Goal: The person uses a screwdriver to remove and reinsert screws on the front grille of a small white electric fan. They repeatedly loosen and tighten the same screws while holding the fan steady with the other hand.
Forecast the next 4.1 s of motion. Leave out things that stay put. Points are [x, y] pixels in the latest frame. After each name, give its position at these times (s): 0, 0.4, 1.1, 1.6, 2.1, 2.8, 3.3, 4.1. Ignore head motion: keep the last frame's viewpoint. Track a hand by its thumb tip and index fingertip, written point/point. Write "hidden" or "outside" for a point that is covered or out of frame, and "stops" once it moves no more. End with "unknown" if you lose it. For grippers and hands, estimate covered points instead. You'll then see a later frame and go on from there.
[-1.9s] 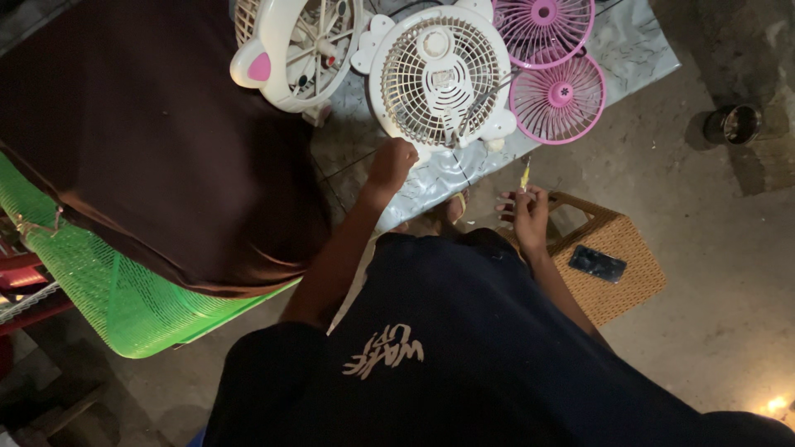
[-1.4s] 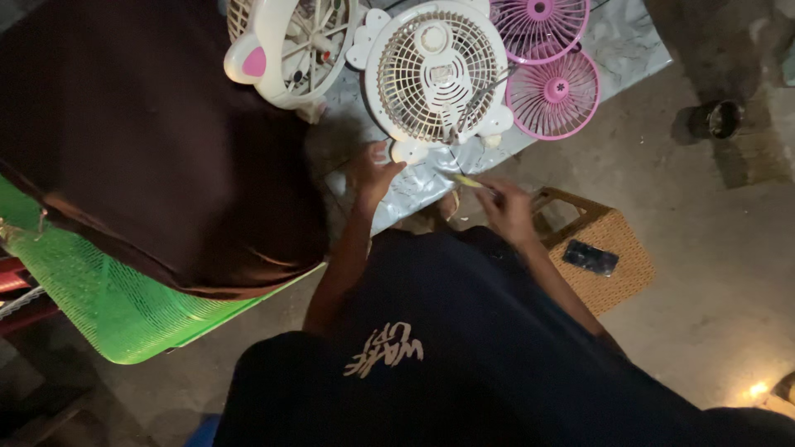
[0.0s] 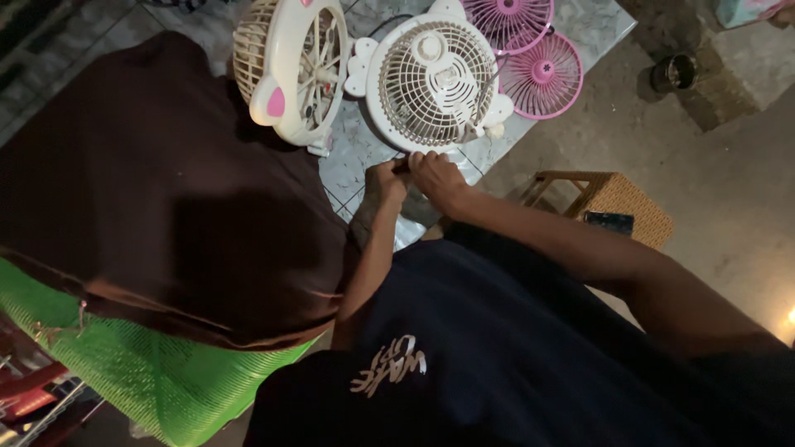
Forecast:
right hand: [429, 179]/[424, 165] [430, 172]/[429, 161] [433, 170]/[429, 154] [439, 173]/[436, 158] [430, 177]/[433, 155] [442, 172]/[433, 157] [444, 172]/[433, 158] [432, 172]/[436, 168]

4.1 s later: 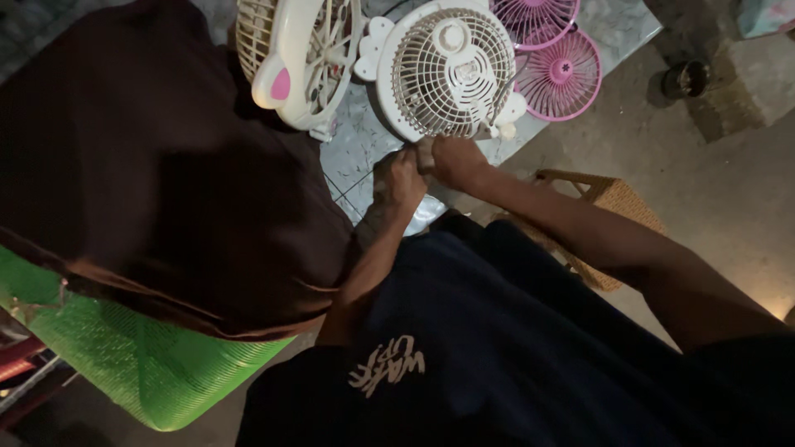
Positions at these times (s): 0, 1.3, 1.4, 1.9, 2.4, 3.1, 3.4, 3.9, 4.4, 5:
small yellow screwdriver: hidden hidden hidden hidden hidden hidden hidden [434, 153] outside [526, 29]
left hand: [422, 171]/[416, 148] [421, 169]/[414, 154] [425, 171]/[414, 153] [428, 168]/[414, 157] [424, 169]/[416, 157] [424, 174]/[413, 154] [423, 170]/[411, 152] [421, 166]/[409, 149] [433, 157]/[420, 153] [441, 136]/[434, 129]
right hand: [438, 164]/[442, 159] [439, 161]/[437, 151] [444, 165]/[441, 159] [439, 164]/[429, 147] [429, 166]/[433, 162] [434, 166]/[429, 168] [435, 166]/[433, 157] [436, 162]/[447, 163] [550, 1]/[531, 24] [528, 35]/[530, 46]

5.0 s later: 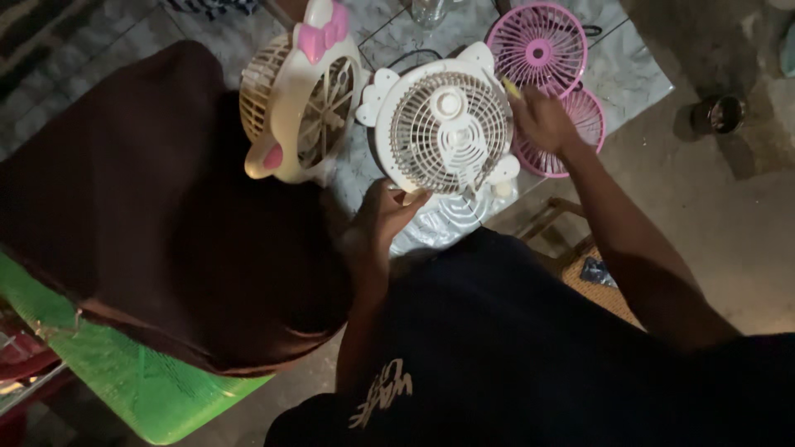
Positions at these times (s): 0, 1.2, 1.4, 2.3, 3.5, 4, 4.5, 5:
small yellow screwdriver: [513, 91] [522, 106] [522, 122] [536, 173] [537, 222] [540, 224] [517, 230] [452, 238]
left hand: [425, 197]/[420, 188] [423, 90]/[393, 69] [427, 80]/[414, 73] [372, 252]/[373, 241] [429, 231]/[427, 227] [431, 232]/[429, 227] [417, 218]/[408, 208] [434, 218]/[435, 216]
right hand: [513, 98]/[519, 106] [520, 110]/[509, 123] [522, 131]/[511, 146] [535, 187]/[523, 190] [534, 234]/[525, 233] [537, 234]/[526, 236] [521, 247]/[515, 240] [460, 245]/[462, 236]

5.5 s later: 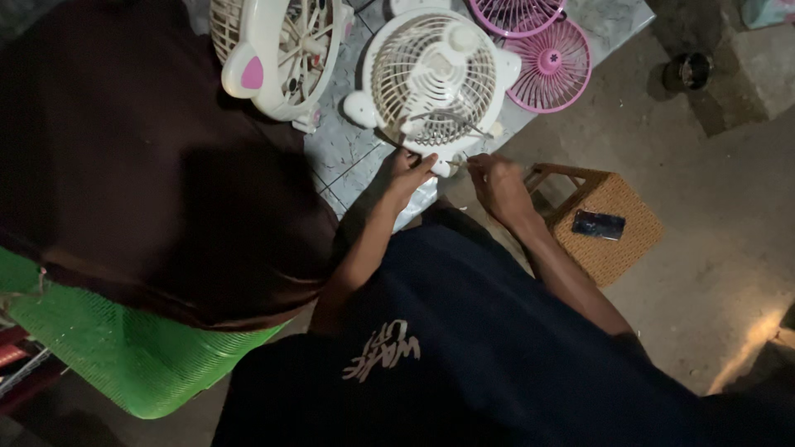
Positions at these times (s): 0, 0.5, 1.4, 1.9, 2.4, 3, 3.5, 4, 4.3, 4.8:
small yellow screwdriver: [462, 159] [455, 162] [433, 157] hidden hidden hidden hidden hidden hidden hidden
left hand: [436, 157]/[428, 146] [435, 159]/[417, 143] [432, 159]/[429, 157] [427, 158]/[429, 157] [427, 161]/[426, 154] [430, 161]/[426, 153] [418, 164]/[426, 151] stops
right hand: [473, 169]/[471, 160] [465, 170]/[462, 161] [457, 179]/[448, 158] [449, 190]/[435, 158] [442, 170]/[428, 160] [446, 166]/[442, 155] [446, 166]/[429, 158] [443, 171]/[430, 168] [437, 167]/[427, 165] [437, 169]/[430, 165]

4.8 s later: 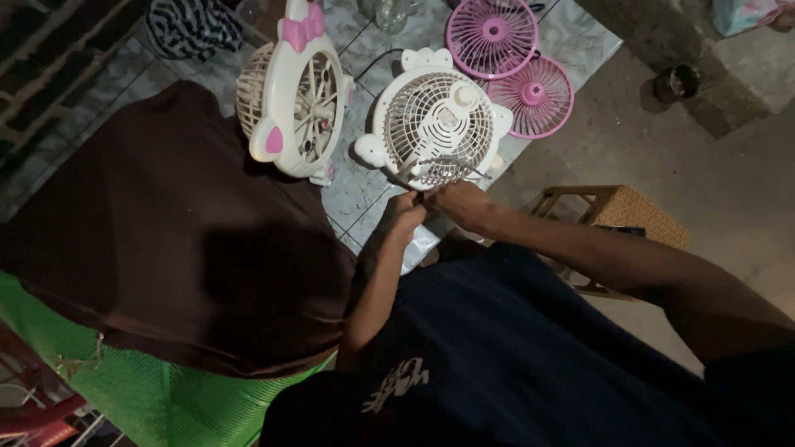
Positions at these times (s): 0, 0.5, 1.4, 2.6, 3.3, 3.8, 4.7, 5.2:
small yellow screwdriver: hidden hidden hidden hidden [522, 139] [496, 173] [490, 198] [514, 207]
left hand: [431, 202]/[433, 192] [430, 197]/[430, 192] [425, 194]/[429, 188] [424, 196]/[428, 194] [420, 198]/[416, 185] [381, 180]/[375, 164] [381, 238]/[377, 230] [380, 232]/[380, 230]
right hand: [445, 206]/[438, 204] [441, 203]/[435, 203] [439, 202]/[432, 196] [438, 200]/[439, 198] [538, 148]/[529, 157] [505, 173]/[494, 184] [497, 199]/[487, 210] [523, 207]/[510, 219]

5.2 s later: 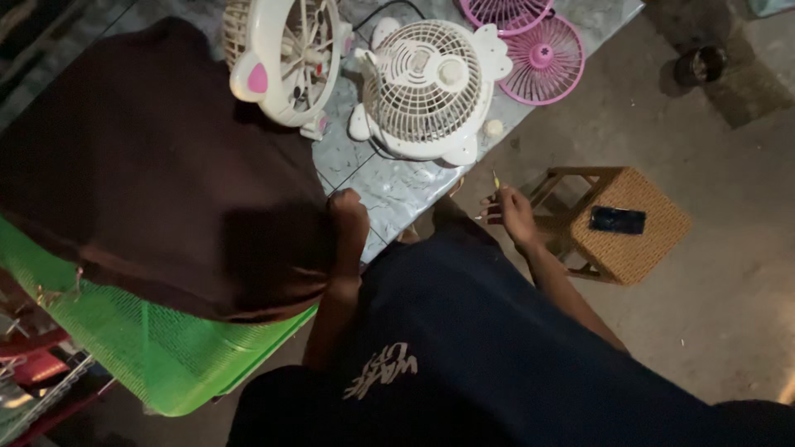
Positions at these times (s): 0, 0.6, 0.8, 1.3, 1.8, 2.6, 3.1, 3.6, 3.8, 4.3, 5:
small yellow screwdriver: [497, 184] [488, 176] [481, 173] [476, 153] [473, 150] [475, 177] [476, 178] [474, 174] [472, 172] [471, 176] [469, 180]
left hand: [357, 199]/[357, 197] [457, 180]/[458, 175] [456, 179]/[459, 175] [430, 168]/[426, 170] [430, 160]/[419, 144] [430, 165]/[420, 146] [431, 168]/[418, 147] stops
right hand: [505, 185]/[492, 197] [468, 184]/[471, 179] [469, 180]/[473, 175] [466, 164]/[469, 164] [459, 162]/[468, 159] [485, 188]/[486, 178] [484, 187]/[489, 180] [480, 183]/[485, 174] [478, 184]/[480, 176] [474, 184]/[473, 169] [478, 195]/[484, 195]

